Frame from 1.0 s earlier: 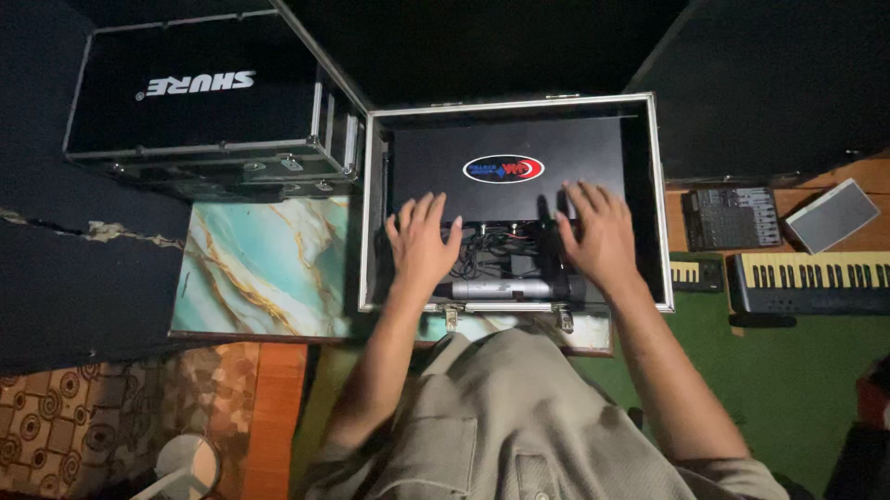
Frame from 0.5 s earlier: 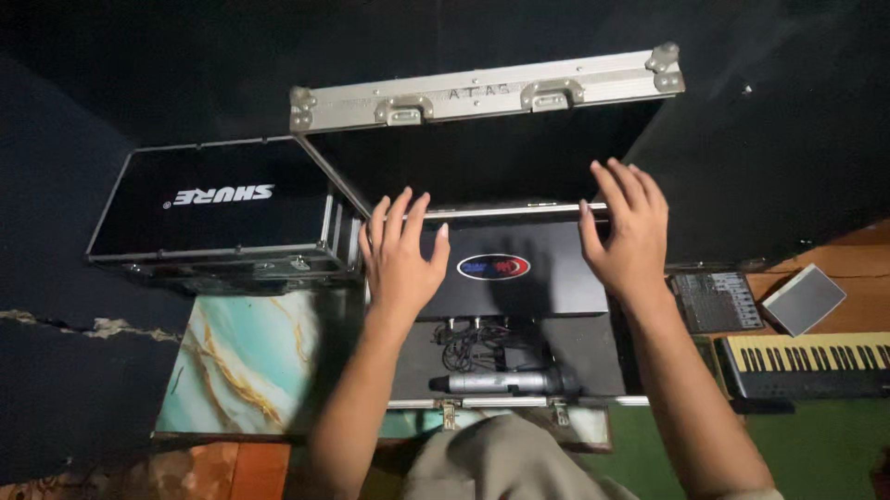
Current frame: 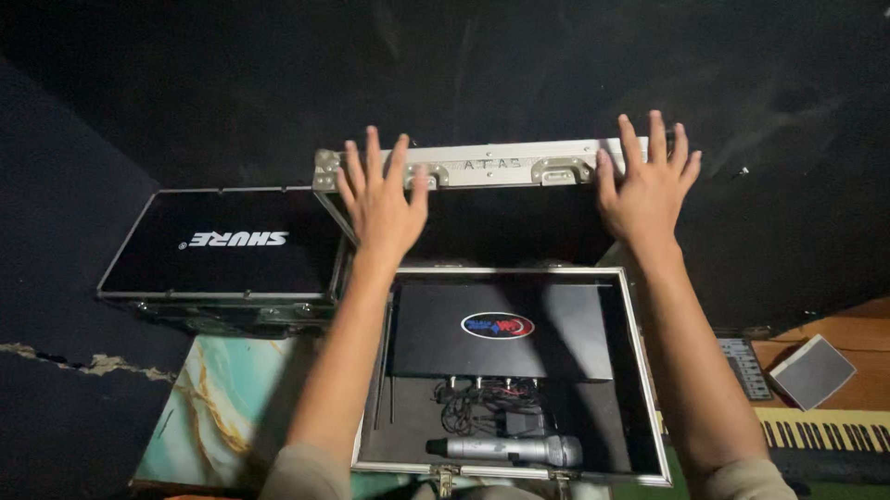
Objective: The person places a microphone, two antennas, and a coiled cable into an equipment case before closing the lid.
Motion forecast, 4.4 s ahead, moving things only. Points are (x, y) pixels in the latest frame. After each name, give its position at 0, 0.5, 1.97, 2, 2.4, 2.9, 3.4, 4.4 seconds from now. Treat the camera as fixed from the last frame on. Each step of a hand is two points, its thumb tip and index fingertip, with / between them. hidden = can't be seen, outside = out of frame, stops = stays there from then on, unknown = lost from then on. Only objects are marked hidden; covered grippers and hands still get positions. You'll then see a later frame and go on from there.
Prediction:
silver equipment case lid: (494, 211) (493, 211) (496, 261) (495, 266) (496, 314) (502, 356) (499, 365) (503, 349)
left hand: (422, 172)/(402, 138) (360, 155)/(347, 125) (295, 262)/(317, 236) (298, 268)/(318, 241) (311, 377)/(320, 308) (324, 439)/(328, 356) (330, 438)/(338, 361) (333, 400)/(348, 375)
right hand: (604, 157)/(621, 121) (648, 136)/(675, 124) (710, 286)/(678, 254) (709, 296)/(679, 261) (707, 397)/(682, 323) (695, 453)/(680, 367) (680, 464)/(658, 392) (657, 435)/(656, 375)

